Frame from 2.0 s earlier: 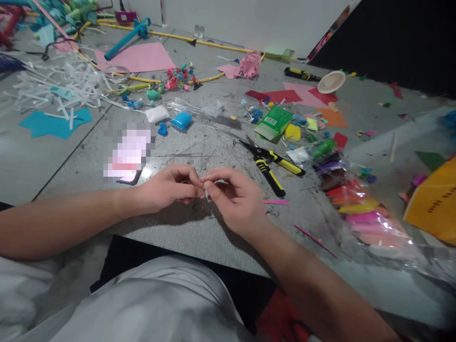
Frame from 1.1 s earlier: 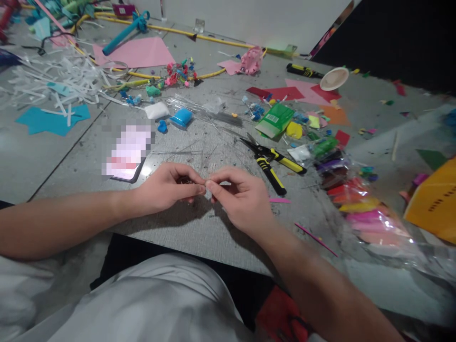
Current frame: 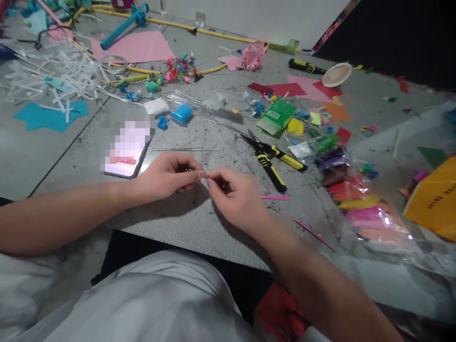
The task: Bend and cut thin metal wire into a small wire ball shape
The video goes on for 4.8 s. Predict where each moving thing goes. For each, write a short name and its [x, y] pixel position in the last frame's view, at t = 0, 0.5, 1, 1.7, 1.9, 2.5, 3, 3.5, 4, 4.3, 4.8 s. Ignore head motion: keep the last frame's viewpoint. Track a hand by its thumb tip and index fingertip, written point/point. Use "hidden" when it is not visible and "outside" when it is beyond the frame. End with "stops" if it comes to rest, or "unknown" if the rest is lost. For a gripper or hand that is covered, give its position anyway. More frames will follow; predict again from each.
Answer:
left hand: [214, 182]/[199, 181] [209, 175]/[195, 173] [209, 177]/[196, 174] [218, 172]/[193, 177] [216, 180]/[196, 183] [221, 179]/[197, 181] [218, 174]/[195, 179] [217, 173]/[196, 174] [217, 182]/[198, 181] [219, 192]/[200, 191] [219, 181]/[200, 179]
right hand: [205, 185]/[204, 188] [213, 177]/[202, 176] [206, 188]/[214, 196] [208, 192]/[209, 200] [202, 195]/[209, 205] [204, 189]/[201, 199] [207, 189]/[200, 202] [210, 181]/[200, 181] [208, 180]/[198, 174] [206, 188]/[200, 184] unknown

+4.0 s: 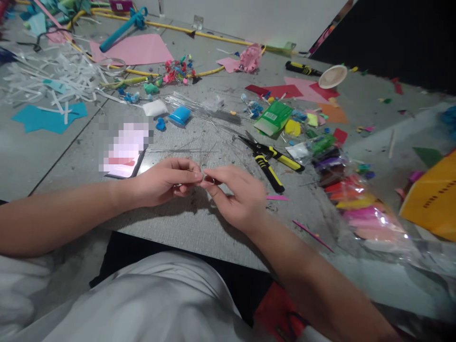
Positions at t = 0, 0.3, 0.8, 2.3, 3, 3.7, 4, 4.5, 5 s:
thin metal wire: [202, 178] [206, 184] [199, 179] [195, 170] [195, 174] stops
yellow and black snips: [264, 154] [264, 154] hidden [232, 171] [228, 174] stops
left hand: [215, 182]/[196, 182] [217, 193]/[198, 191] [216, 181]/[198, 180] [211, 176]/[187, 177] [218, 180]/[191, 182] [203, 182]/[189, 183] [198, 189]/[191, 179] [197, 171]/[189, 178] [202, 171]/[187, 178]
right hand: [206, 181]/[196, 175] [204, 189]/[198, 185] unknown

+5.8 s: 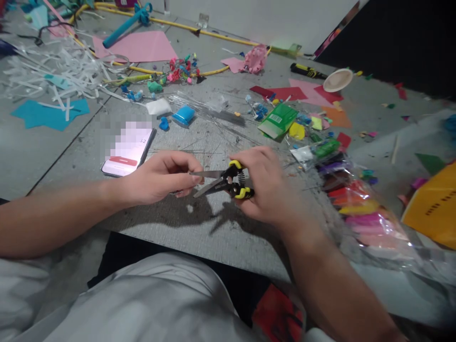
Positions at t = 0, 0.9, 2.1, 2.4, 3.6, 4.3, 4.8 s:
thin metal wire: [198, 181] [197, 180] [199, 178] [199, 179] [198, 181] [198, 178] [202, 168]
yellow and black snips: [234, 180] [235, 178] [236, 177] [236, 177] [235, 179] [235, 178] [232, 159]
left hand: [213, 188]/[190, 187] [211, 188]/[191, 184] [213, 186]/[193, 182] [206, 191]/[192, 183] [207, 194]/[193, 185] [214, 180]/[192, 186] [214, 174]/[198, 173]
right hand: [238, 189]/[222, 162] [237, 186]/[224, 163] [238, 184]/[226, 160] [239, 184]/[227, 163] [239, 185]/[225, 165] [238, 184]/[224, 166] [228, 169]/[238, 153]

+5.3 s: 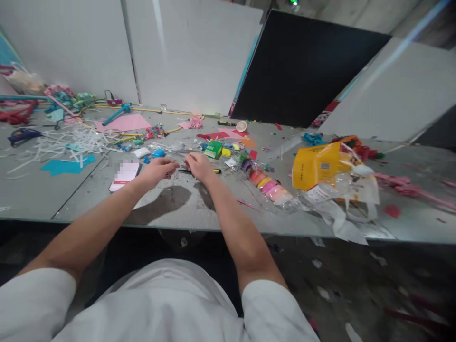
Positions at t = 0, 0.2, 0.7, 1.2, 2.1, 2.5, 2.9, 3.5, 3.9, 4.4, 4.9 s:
left hand: [183, 166]/[175, 171] [188, 166]/[177, 172] [186, 167]/[175, 173] [183, 169]/[177, 173] [180, 179]/[177, 167] [185, 175]/[177, 170] [185, 170]/[179, 171] [179, 171]/[177, 173] [178, 169]/[177, 174] [184, 167]/[178, 170] [179, 172]/[173, 171]
right hand: [175, 161]/[181, 161] [176, 158]/[183, 169] [180, 166]/[186, 170] [179, 166]/[186, 171] [183, 170]/[187, 172] [187, 169]/[192, 169] [190, 168]/[193, 169] [188, 170]/[188, 172] [186, 170]/[187, 173] [179, 172]/[183, 172] [173, 177]/[179, 174]

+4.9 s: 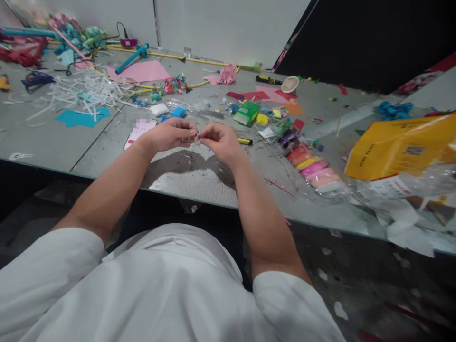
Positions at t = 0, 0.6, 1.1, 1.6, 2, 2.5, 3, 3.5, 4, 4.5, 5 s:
thin metal wire: [198, 138] [189, 148] [187, 153] [188, 152] [187, 152] [181, 145] [184, 139] [186, 130] stops
left hand: [200, 135]/[193, 134] [175, 130]/[171, 128] [176, 130]/[176, 128] [183, 149]/[180, 152] [182, 153]/[180, 155] [177, 143]/[174, 147] unknown
right hand: [192, 141]/[201, 138] [189, 150]/[193, 150] [191, 159]/[188, 165] [191, 155]/[190, 158] [190, 151]/[186, 155] [177, 163]/[179, 161] [174, 196]/[170, 205] [180, 110]/[192, 123] [178, 123]/[191, 130] [179, 130]/[185, 128] [181, 148]/[176, 132]

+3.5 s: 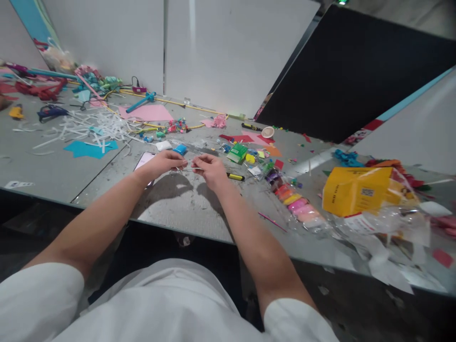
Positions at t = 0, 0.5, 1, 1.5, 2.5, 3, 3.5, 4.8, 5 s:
left hand: [194, 165]/[184, 167] [192, 163]/[182, 167] [193, 175]/[185, 175] [191, 175]/[186, 172] [194, 176]/[187, 173] [195, 179]/[188, 178] [194, 178]/[186, 179] [187, 167]/[188, 163] [187, 166]/[187, 163]
right hand: [187, 151]/[195, 160] [184, 160]/[193, 166] [183, 166]/[187, 163] [183, 180]/[180, 165] [181, 184]/[183, 168] [188, 166]/[191, 165] [188, 167]/[190, 167] [187, 157]/[196, 166] [187, 157]/[195, 166]

